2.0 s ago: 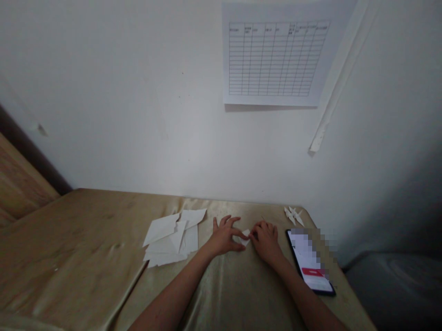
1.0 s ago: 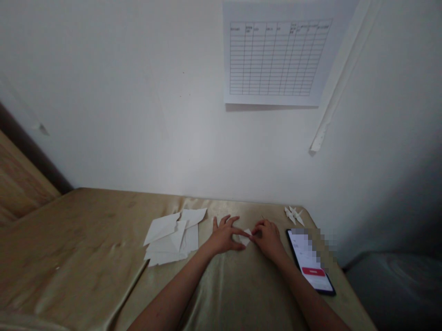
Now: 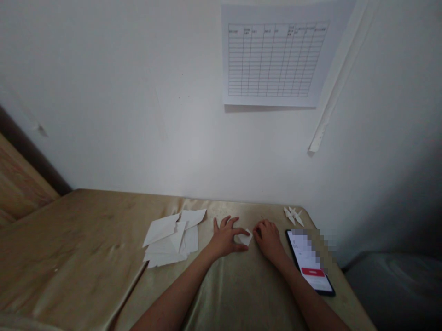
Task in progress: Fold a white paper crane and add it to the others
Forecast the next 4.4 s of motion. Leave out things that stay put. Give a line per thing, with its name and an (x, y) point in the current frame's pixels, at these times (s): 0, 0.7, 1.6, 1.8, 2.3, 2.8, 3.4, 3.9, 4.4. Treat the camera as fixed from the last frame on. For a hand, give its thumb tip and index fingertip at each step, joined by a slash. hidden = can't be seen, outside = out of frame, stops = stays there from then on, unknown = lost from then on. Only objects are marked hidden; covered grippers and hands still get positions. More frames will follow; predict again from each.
right hand: (256, 231)/(255, 232) (252, 237)/(253, 232) (250, 246)/(251, 232) (251, 243)/(251, 232) (255, 233)/(252, 231) (255, 232)/(253, 230) (252, 242)/(251, 231) (248, 249)/(250, 232) (254, 242)/(250, 232)

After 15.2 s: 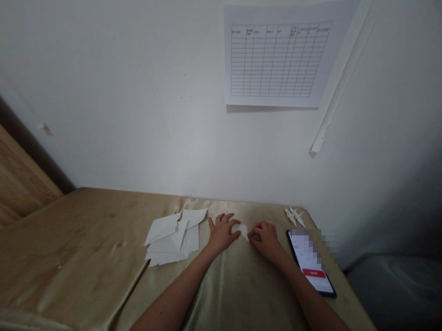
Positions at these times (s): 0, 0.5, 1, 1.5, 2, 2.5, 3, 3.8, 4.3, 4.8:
small folded white paper: (243, 231) (246, 237) (246, 238) (246, 240) stops
left hand: (240, 234)/(240, 224) (243, 238)/(245, 229) (243, 239)/(245, 230) (243, 239)/(247, 230) (243, 241)/(244, 231) (243, 242)/(243, 235) (243, 242)/(243, 237) (243, 243)/(245, 235) (244, 242)/(244, 238) (243, 242)/(241, 238)

